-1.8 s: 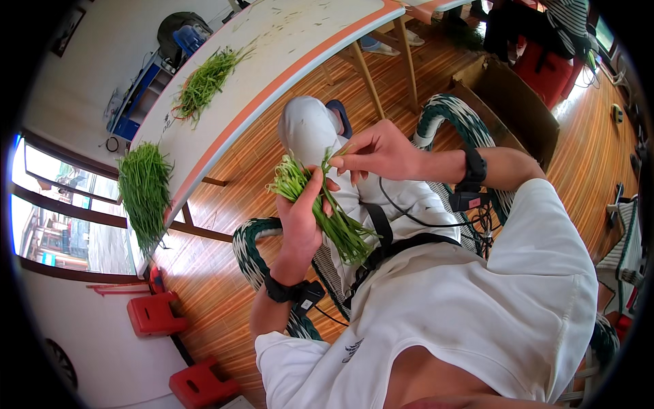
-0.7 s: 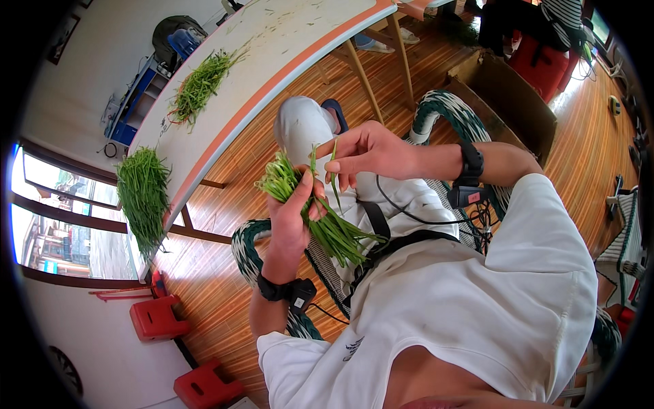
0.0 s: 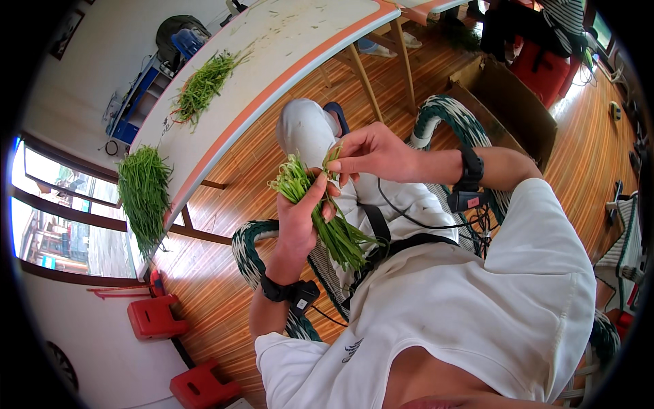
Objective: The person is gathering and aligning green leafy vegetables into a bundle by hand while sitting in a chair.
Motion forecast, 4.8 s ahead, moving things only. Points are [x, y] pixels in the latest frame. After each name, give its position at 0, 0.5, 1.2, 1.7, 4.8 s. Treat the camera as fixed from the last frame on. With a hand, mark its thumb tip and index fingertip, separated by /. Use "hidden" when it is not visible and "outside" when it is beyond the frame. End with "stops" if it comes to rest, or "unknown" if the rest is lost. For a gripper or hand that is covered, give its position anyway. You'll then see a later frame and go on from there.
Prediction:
left hand: [318, 177]/[323, 173] [304, 172]/[307, 170] [318, 174]/[319, 173] [319, 174]/[319, 172] [329, 182]/[331, 186]
right hand: [336, 167]/[338, 173] [339, 172]/[330, 172] [338, 145]/[329, 148] [335, 159]/[323, 156] [605, 121]/outside

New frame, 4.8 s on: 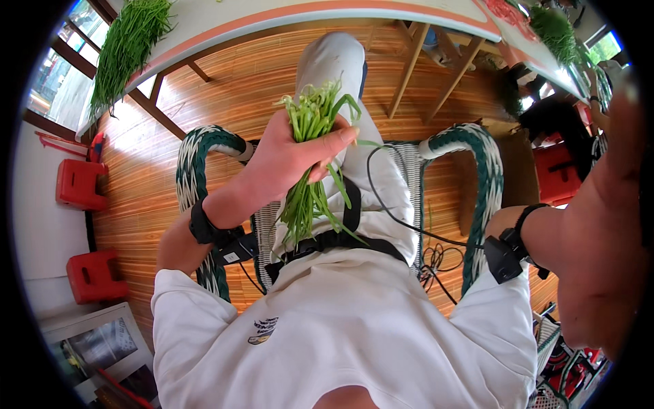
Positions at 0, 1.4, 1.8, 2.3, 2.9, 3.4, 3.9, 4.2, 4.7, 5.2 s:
bundle of green leafy stalks: [310, 158] [306, 149] [304, 152] [302, 156] [308, 154] [293, 149] [291, 98] [276, 90] [289, 114] [293, 154]
left hand: [351, 140]/[348, 145] [344, 121]/[342, 121] [319, 150]/[321, 144] [333, 118]/[339, 111] [340, 105]/[336, 107] [327, 123]/[325, 123] [321, 132]/[319, 125] [322, 127]/[319, 129] [336, 118]/[333, 111] [323, 129]/[319, 131]

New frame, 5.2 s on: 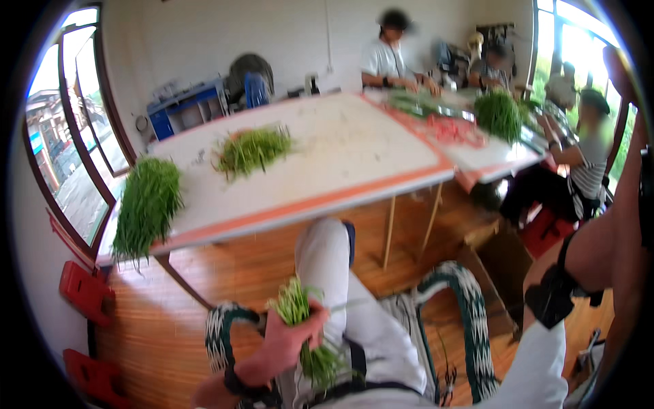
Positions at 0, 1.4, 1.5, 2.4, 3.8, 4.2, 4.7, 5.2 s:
left hand: [326, 314]/[323, 315] [332, 308]/[328, 306] [325, 310]/[322, 308] [335, 315]/[334, 304] [329, 309]/[327, 306] [325, 302]/[324, 300] [323, 305]/[321, 306] [318, 307]/[331, 298]

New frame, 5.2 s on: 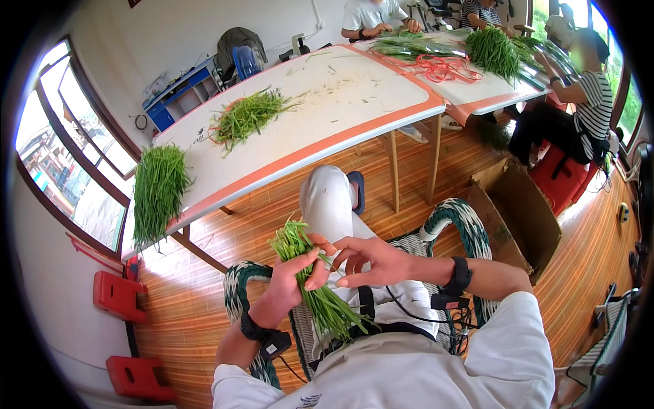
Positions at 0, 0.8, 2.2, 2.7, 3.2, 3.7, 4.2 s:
bundle of green leafy stalks: [312, 279] [307, 275] [305, 274] [290, 262] [321, 288] stops
single green leafy stalk: hidden [337, 251] [374, 192] [402, 162] [351, 238] [346, 240] [345, 245]
left hand: [311, 251]/[321, 240] [305, 241]/[314, 232] [318, 241]/[323, 241] [299, 227]/[302, 228] [334, 249]/[347, 261] [330, 243]/[342, 245] [338, 251]/[348, 255]
right hand: [342, 285]/[329, 252] [351, 276]/[353, 279] [374, 207]/[379, 223] [399, 167]/[389, 178] [359, 259]/[363, 257] [358, 260]/[367, 256] [353, 266]/[363, 266]

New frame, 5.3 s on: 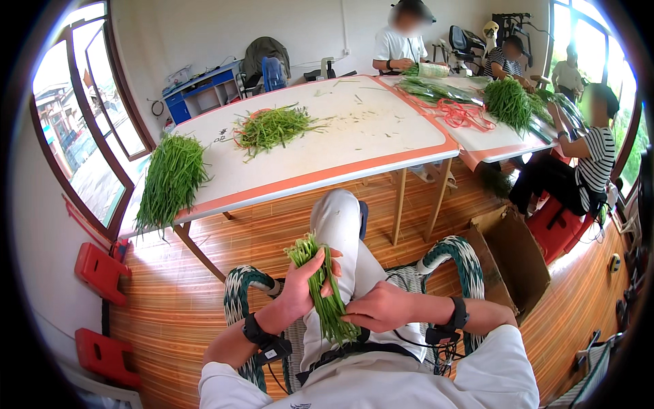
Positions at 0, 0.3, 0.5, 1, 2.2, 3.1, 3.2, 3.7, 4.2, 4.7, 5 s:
bundle of green leafy stalks: [321, 286] [318, 284] [320, 284] [322, 300] [329, 307] stops
left hand: [317, 250]/[337, 255] [318, 251]/[329, 260] [319, 249]/[324, 265] [333, 256]/[334, 275] [356, 300]/[357, 283] [358, 305]/[356, 285] [358, 305]/[355, 285] [360, 302]/[363, 287] [356, 292]/[350, 247] [358, 293]/[349, 247] [357, 298]/[351, 253]
right hand: [350, 321]/[360, 317] [349, 325]/[356, 319] [349, 328]/[353, 316] [366, 272]/[360, 261] [354, 283]/[354, 268] [356, 289]/[355, 282] [356, 289]/[355, 282] [360, 275]/[357, 260] [362, 273]/[354, 243] [357, 289]/[346, 257] [355, 295]/[342, 261]

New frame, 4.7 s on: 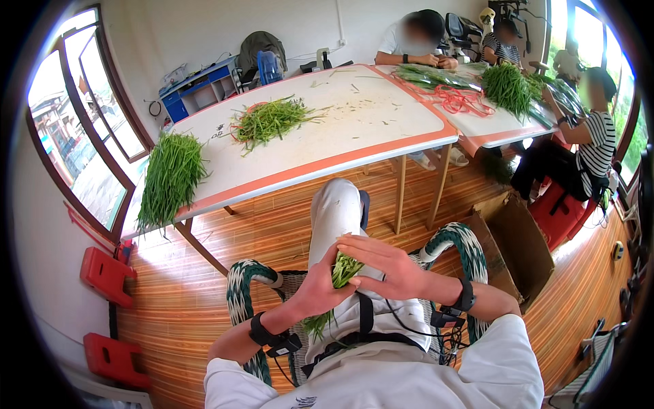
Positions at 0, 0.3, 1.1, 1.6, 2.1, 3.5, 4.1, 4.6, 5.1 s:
bundle of green leafy stalks: [331, 288] [330, 292] [334, 307] [340, 305] [345, 288] [301, 259] [288, 251] [270, 236] [287, 243]
left hand: [360, 283]/[349, 236] [358, 287]/[352, 243] [369, 300]/[363, 290] [376, 296]/[374, 280] [365, 271]/[368, 274] [285, 225]/[295, 242] [256, 217]/[267, 228] [233, 214]/[245, 219] [260, 218]/[272, 226]
right hand: [358, 279]/[345, 246] [356, 284]/[342, 251] [348, 287]/[347, 267] [348, 270]/[362, 265] [359, 254]/[361, 218] [360, 313]/[370, 307] [369, 274]/[381, 279] [349, 282]/[350, 273] [340, 300]/[341, 296]

